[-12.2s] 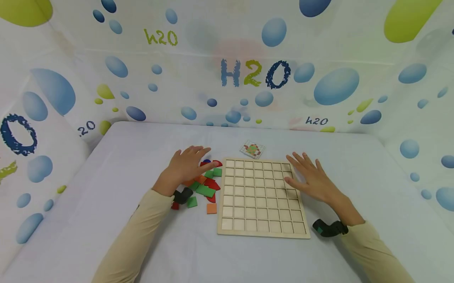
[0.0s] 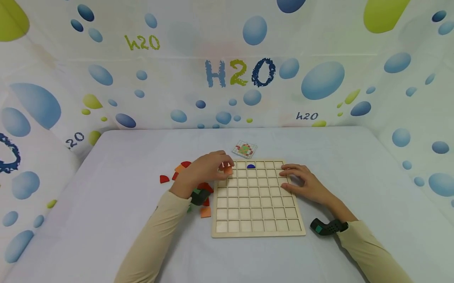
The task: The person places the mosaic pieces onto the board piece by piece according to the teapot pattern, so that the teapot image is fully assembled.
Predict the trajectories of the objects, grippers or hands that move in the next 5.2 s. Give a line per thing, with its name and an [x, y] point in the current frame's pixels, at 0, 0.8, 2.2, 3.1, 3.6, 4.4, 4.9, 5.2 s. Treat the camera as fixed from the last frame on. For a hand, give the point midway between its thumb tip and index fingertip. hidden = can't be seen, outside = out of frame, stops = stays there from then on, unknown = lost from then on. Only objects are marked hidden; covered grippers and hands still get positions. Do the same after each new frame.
orange square mosaic piece: [228, 171] [243, 173] [252, 174] stops
left hand: [225, 173] [240, 174] [247, 175] [235, 174] [223, 170] [208, 166] [205, 167] [204, 166]

